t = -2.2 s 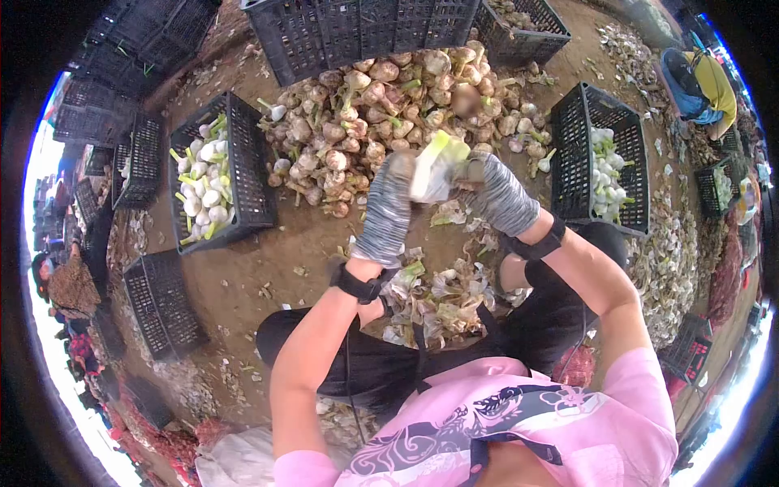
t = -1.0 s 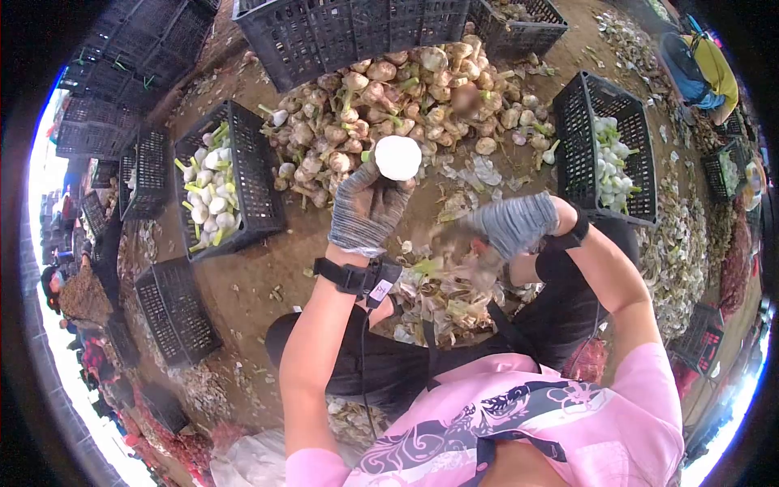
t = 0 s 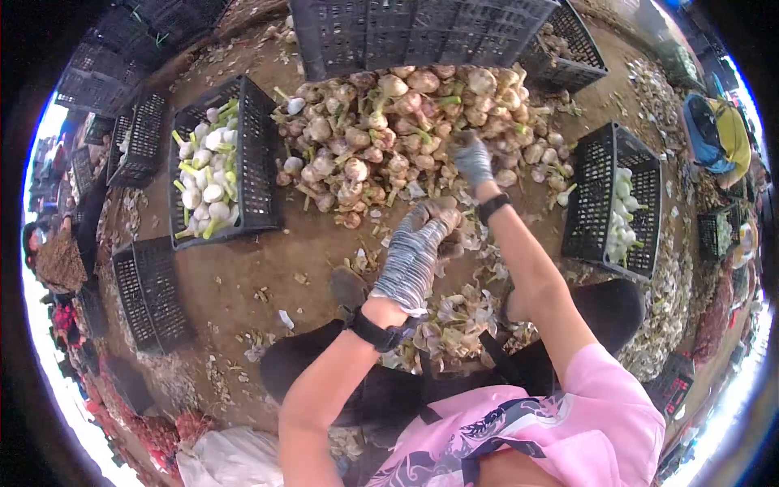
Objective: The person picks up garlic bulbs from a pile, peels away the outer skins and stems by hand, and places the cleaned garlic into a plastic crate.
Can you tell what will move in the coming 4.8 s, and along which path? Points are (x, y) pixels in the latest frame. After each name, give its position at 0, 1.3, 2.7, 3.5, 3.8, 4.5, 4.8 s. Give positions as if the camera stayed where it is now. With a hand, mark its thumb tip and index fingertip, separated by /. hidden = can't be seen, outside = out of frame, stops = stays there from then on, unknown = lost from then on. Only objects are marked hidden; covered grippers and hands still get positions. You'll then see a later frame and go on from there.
garlic bulb with green stem: hidden (466, 216) (479, 236) (443, 197) (439, 224) hidden hidden
left hand: (453, 217)/(455, 209) (489, 250)/(463, 187) (472, 228)/(464, 209) (420, 196)/(429, 186) (413, 204)/(419, 204) (280, 179)/(288, 172) (363, 191)/(349, 174)
right hand: (455, 145)/(458, 138) (495, 212)/(490, 193) (537, 199)/(518, 194) (511, 262)/(500, 221) (475, 231)/(464, 211) (427, 153)/(437, 134) (428, 141)/(431, 131)

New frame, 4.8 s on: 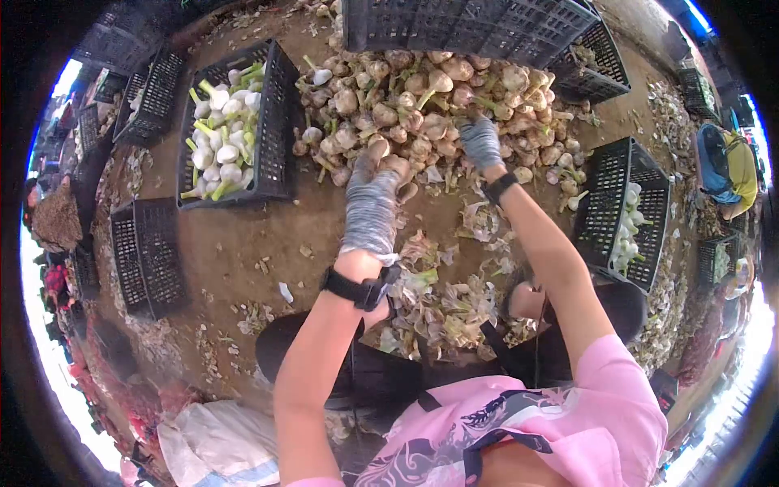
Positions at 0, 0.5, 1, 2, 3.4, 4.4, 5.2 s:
garlic bulb with green stem: hidden (487, 193) (508, 209) (495, 214) (413, 162) hidden hidden
pale garlic bulb with long green stem: (439, 82) (439, 82) (439, 82) (439, 82) (439, 82) hidden (450, 188)
left hand: (402, 162)/(387, 144) (508, 227)/(486, 169) (513, 222)/(509, 188) (492, 186)/(511, 203) (397, 171)/(399, 163) (351, 141)/(350, 129) (442, 164)/(474, 180)
right hand: (459, 126)/(462, 118) (515, 188)/(504, 175) (538, 218)/(533, 195) (529, 226)/(528, 214) (488, 245)/(484, 221) (452, 112)/(451, 101) (505, 208)/(498, 188)

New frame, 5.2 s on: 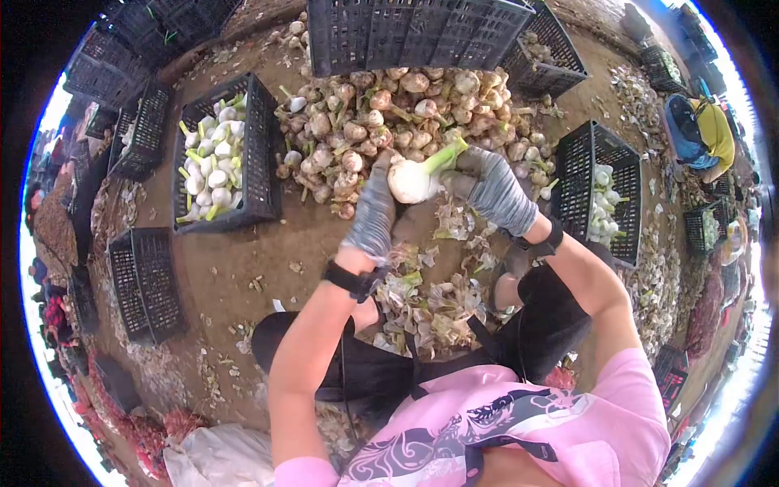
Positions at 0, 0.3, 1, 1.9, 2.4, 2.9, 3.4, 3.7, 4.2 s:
pale garlic bulb with long green stem: (410, 181) (419, 190) (439, 178) (417, 200) (272, 167) hidden hidden hidden hidden
garlic bulb with green stem: hidden hidden hidden hidden hidden hidden (384, 159) (410, 165) (423, 183)
left hand: (392, 155)/(423, 166) (394, 163)/(417, 172) (431, 178)/(427, 161) (400, 172)/(422, 174) (256, 161)/(271, 152) (277, 147)/(288, 145) (393, 169)/(369, 137) (397, 160)/(408, 153) (416, 161)/(408, 160)
right hand: (450, 183)/(443, 169) (457, 189)/(444, 178) (471, 183)/(461, 173) (454, 189)/(435, 183) (446, 256)/(444, 245) (380, 141)/(392, 140) (404, 151)/(398, 147) (438, 171)/(432, 159) (454, 187)/(445, 168)

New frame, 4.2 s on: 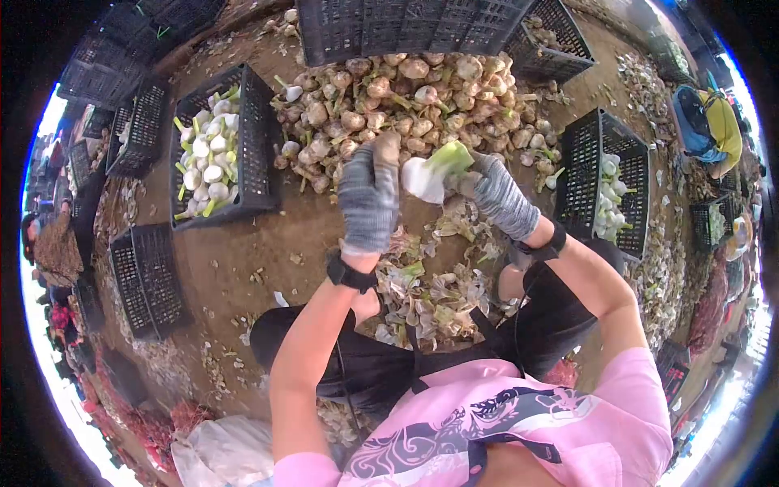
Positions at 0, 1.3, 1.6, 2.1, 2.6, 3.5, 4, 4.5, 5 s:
garlic bulb with green stem: (421, 178) (410, 159) (402, 164) (197, 138) hidden hidden hidden hidden hidden
garlic bulb with green stem: hidden hidden hidden hidden hidden (436, 164) (417, 180) (439, 176) (418, 160)
left hand: (412, 155)/(404, 153) (389, 158)/(396, 151) (383, 157)/(391, 152) (185, 161)/(207, 147) (313, 144)/(314, 140) (446, 180)/(433, 149) (391, 147)/(417, 163) (426, 171)/(429, 160) (394, 159)/(408, 149)
right hand: (454, 182)/(444, 162) (512, 168)/(483, 159) (476, 206)/(471, 177) (399, 145)/(405, 136) (384, 126)/(387, 115) (461, 168)/(458, 151) (447, 195)/(436, 183) (466, 183)/(462, 168) (492, 258)/(478, 248)

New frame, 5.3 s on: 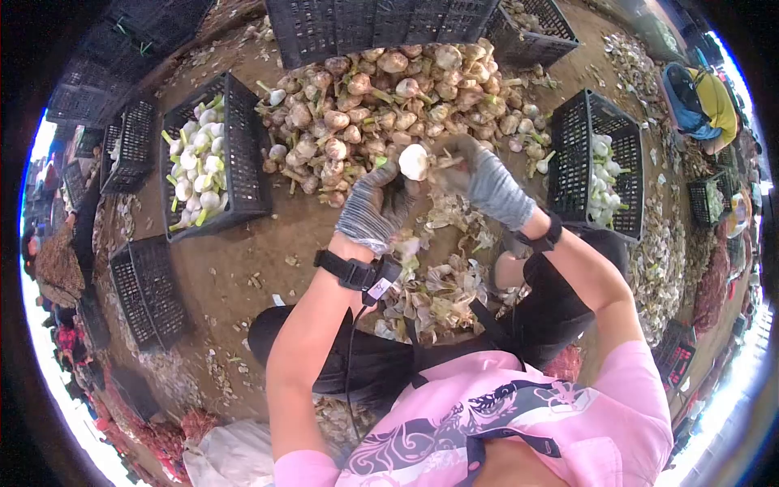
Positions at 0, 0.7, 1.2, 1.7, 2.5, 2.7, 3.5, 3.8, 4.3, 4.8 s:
garlic bulb with green stem: (415, 162) (518, 159) hidden hidden hidden hidden hidden hidden hidden hidden
pinkish garlic bulb with green stem: hidden hidden hidden hidden (400, 154) (399, 166) (406, 167) (409, 168) (405, 150) (409, 164)
left hand: (392, 159)/(406, 150) (425, 189)/(422, 183) (409, 175)/(413, 170) (383, 168)/(378, 160) (380, 144)/(397, 138) (374, 138)/(405, 153) (375, 141)/(409, 158) (377, 142)/(406, 152) (429, 157)/(400, 126) (408, 153)/(405, 146)
right hand: (446, 171)/(441, 155) (539, 151)/(520, 144) (401, 125)/(399, 115) (396, 123)/(391, 115) (437, 159)/(432, 138) (435, 171)/(423, 148) (430, 165)/(423, 142) (431, 160)/(424, 135) (435, 159)/(426, 143) (441, 164)/(431, 156)

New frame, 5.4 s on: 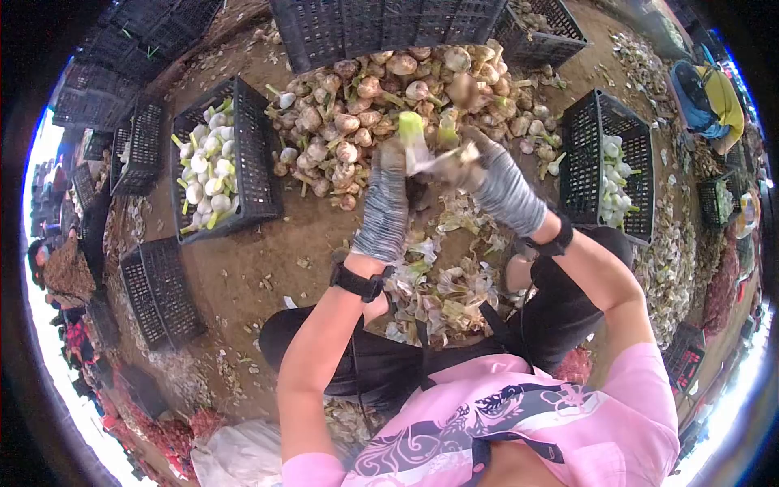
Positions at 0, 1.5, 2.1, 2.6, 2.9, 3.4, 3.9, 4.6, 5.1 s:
pinkish garlic bulb with green stem: (417, 156) (447, 148) (441, 176) (440, 172) (452, 177) (440, 167) (454, 173) (532, 176) hidden
left hand: (399, 145)/(426, 151) (445, 163)/(436, 145) (432, 151)/(433, 150) (427, 156)/(427, 152) (441, 165)/(438, 162) (418, 161)/(423, 153) (436, 166)/(436, 152) (452, 196)/(438, 175) (447, 194)/(449, 189)
right hand: (453, 159)/(437, 146) (483, 162)/(476, 141) (484, 179)/(469, 167) (459, 186)/(464, 145) (477, 166)/(484, 150) (480, 221)/(474, 211) (504, 144)/(491, 146) (552, 169)/(540, 169) (504, 149)/(504, 147)

